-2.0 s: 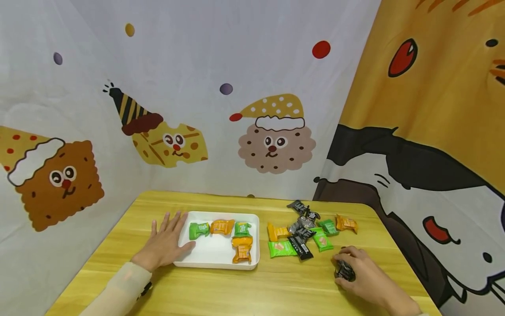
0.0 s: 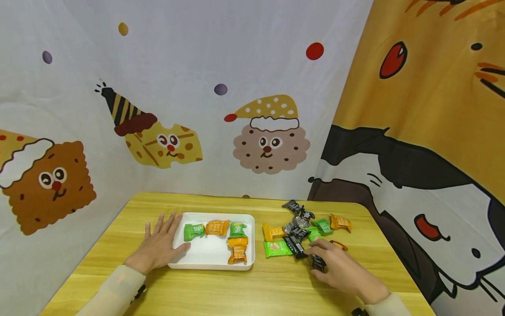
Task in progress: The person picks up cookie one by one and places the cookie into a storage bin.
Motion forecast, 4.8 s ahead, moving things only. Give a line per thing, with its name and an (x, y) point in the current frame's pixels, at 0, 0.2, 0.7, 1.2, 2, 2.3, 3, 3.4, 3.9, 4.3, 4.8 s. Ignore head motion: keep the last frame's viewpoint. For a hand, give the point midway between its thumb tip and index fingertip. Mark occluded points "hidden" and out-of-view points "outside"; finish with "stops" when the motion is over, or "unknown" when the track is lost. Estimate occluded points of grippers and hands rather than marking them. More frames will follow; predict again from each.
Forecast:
black wrapped cookie: (318, 262) (312, 261) (299, 258) (284, 253) (245, 246) (232, 250) (213, 250) stops
right hand: (309, 264) (303, 262) (291, 258) (277, 255) (238, 248) (225, 252) (209, 255) (213, 252) (232, 243) (255, 228) (272, 219)

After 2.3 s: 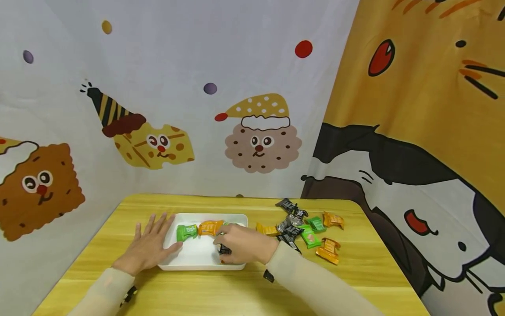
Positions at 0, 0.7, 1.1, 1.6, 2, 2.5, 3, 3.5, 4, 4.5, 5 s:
black wrapped cookie: (225, 250) (207, 251) stops
right hand: (218, 252) (202, 256) (206, 253) (224, 243) (247, 227) (265, 218) (279, 209) (284, 207) stops

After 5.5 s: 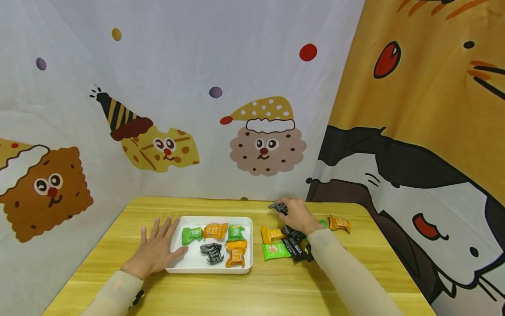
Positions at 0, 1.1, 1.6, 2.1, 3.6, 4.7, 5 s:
black wrapped cookie: (279, 207) (247, 217) (228, 229) (205, 245) (192, 259) stops
right hand: (278, 210) (245, 220) (228, 232) (205, 246) (214, 260) (268, 252) (270, 253)

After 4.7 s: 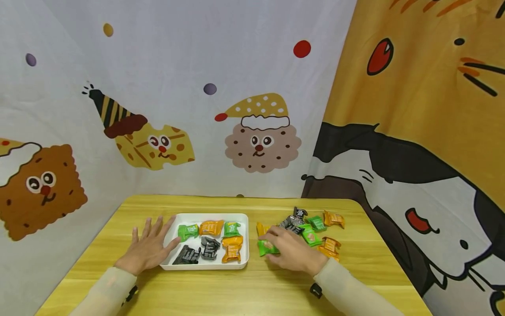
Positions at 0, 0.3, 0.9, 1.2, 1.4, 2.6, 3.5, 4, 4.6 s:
light green cookie packet: (268, 248) (269, 248) (269, 248) (269, 249) (269, 249) (258, 244) (250, 231) (233, 231) (208, 235)
right hand: (264, 248) (265, 250) (265, 251) (266, 253) (266, 253) (255, 246) (248, 234) (231, 234) (205, 238)

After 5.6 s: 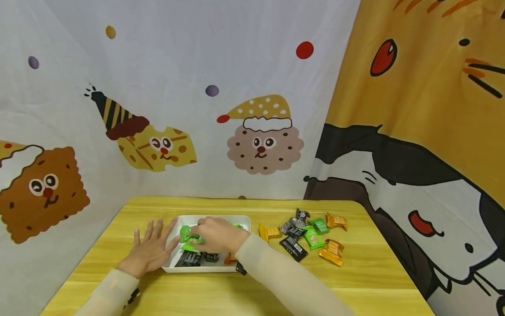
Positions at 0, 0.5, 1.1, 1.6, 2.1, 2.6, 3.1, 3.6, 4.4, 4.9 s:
orange wrapped cookie: (337, 221) (337, 221) (337, 221) (337, 221) (335, 221) (333, 220) (333, 221) (333, 221) (332, 218) (326, 216)
right hand: (193, 244) (221, 240) (262, 231) (292, 224) (317, 217) (330, 220) (334, 221) (334, 221) (332, 219) (323, 215)

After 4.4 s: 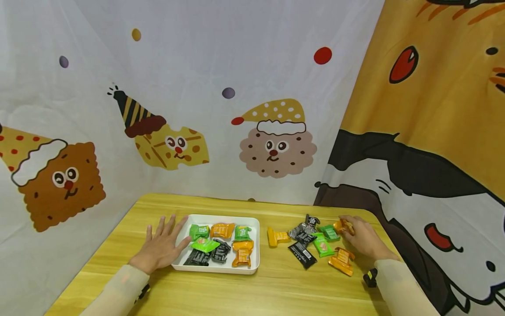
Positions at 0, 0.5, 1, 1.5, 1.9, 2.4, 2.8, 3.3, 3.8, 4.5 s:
orange wrapped cookie: (343, 226) (337, 223) (320, 223) (307, 226) (293, 231) (273, 237) (250, 248) (240, 258) (236, 260) (241, 261)
right hand: (343, 226) (334, 222) (320, 222) (307, 226) (292, 229) (271, 237) (251, 246) (237, 257) (233, 260) (247, 254)

